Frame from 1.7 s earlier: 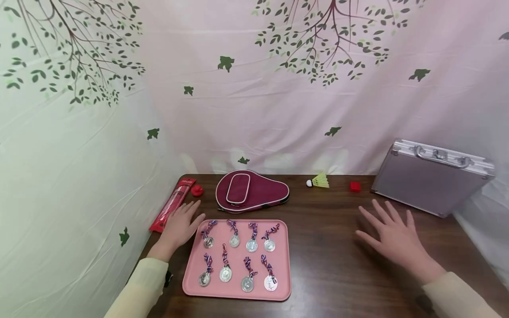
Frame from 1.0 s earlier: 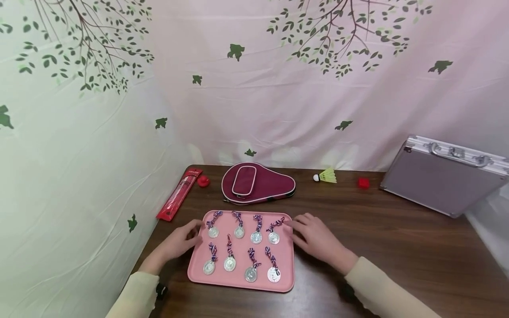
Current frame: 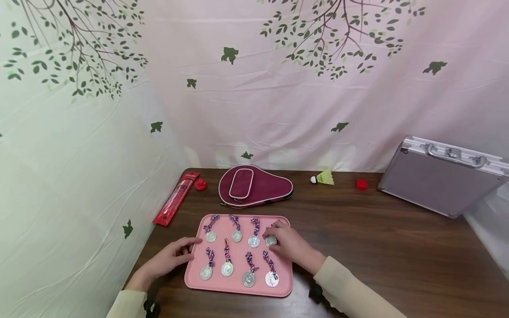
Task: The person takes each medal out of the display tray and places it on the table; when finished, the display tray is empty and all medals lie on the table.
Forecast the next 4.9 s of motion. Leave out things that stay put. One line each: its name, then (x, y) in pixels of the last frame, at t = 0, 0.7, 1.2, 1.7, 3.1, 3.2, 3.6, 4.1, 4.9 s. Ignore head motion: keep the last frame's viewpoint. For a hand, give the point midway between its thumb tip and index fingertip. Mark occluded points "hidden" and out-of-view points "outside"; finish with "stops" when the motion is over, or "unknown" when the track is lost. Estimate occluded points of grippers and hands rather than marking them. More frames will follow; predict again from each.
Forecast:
silver medal with striped ribbon: (271, 240) (273, 235) (304, 216) stops
silver medal with striped ribbon: (272, 278) (272, 278) (272, 278) (272, 278) (271, 279) (272, 279) (272, 278) (275, 273) (332, 221)
right hand: (270, 245) (274, 236) (305, 216) (309, 217) (271, 287) (271, 287) (272, 286) (277, 278) (335, 223)

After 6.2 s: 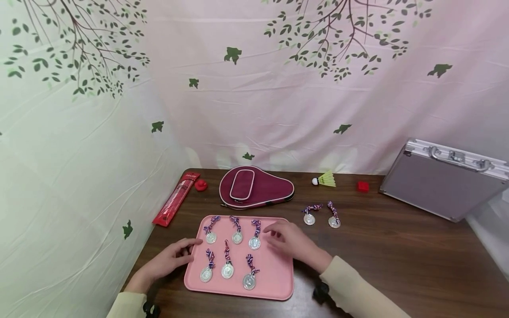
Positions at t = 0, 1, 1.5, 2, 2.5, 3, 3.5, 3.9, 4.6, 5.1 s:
silver medal with striped ribbon: (254, 242) (253, 244) (257, 245) (282, 231) (340, 216) (351, 221) stops
right hand: (270, 239) (252, 249) (258, 248) (285, 234) (343, 218) (356, 223) (350, 221) (309, 236) (250, 283) (251, 286)

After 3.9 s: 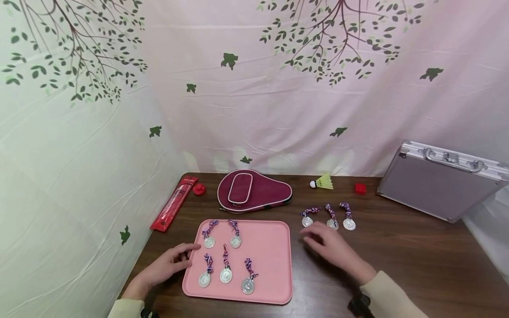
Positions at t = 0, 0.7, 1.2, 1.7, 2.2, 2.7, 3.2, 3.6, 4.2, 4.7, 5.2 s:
silver medal with striped ribbon: (247, 285) (247, 285) (250, 286) (255, 284) (264, 276) (295, 244) (351, 217) (370, 223) (373, 226) stops
right hand: (307, 239) (248, 287) (250, 290) (255, 288) (265, 277) (298, 246) (356, 218) (375, 225) (381, 228) (361, 222) (296, 231)

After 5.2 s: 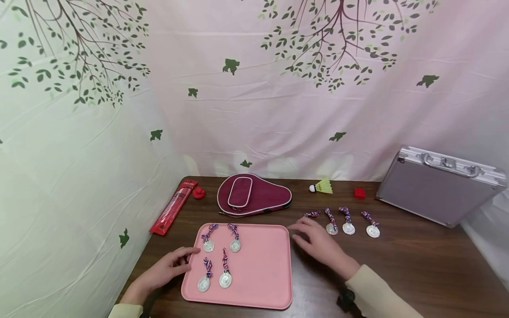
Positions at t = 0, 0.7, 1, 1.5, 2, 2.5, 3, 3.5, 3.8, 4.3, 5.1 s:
silver medal with striped ribbon: (235, 246) (235, 246) (234, 245) (235, 245) (241, 250) (266, 252) (303, 258) (310, 263) stops
right hand: (296, 234) (235, 248) (234, 249) (234, 250) (240, 255) (266, 257) (304, 262) (310, 267) (309, 266) (282, 258) (229, 276)

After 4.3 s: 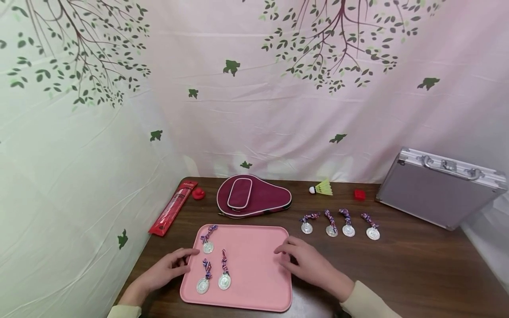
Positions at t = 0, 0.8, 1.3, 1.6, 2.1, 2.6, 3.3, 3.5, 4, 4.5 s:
silver medal with striped ribbon: (224, 281) (224, 281) (224, 281) (225, 281) (225, 281) (235, 278) (282, 259) (302, 255) (330, 261) (329, 263)
right hand: (282, 260) (229, 278) (226, 286) (227, 285) (228, 284) (239, 280) (285, 261) (305, 258) (333, 263) (332, 264)

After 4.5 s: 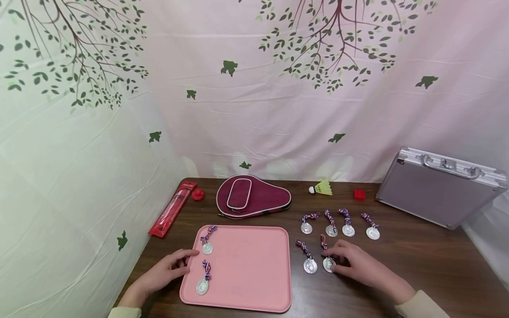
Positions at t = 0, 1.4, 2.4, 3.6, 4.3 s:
silver medal with striped ribbon: (208, 248) (208, 248) (204, 247) (209, 250) (256, 253)
right hand: (332, 264) (216, 251) (201, 252) (208, 254) (255, 258)

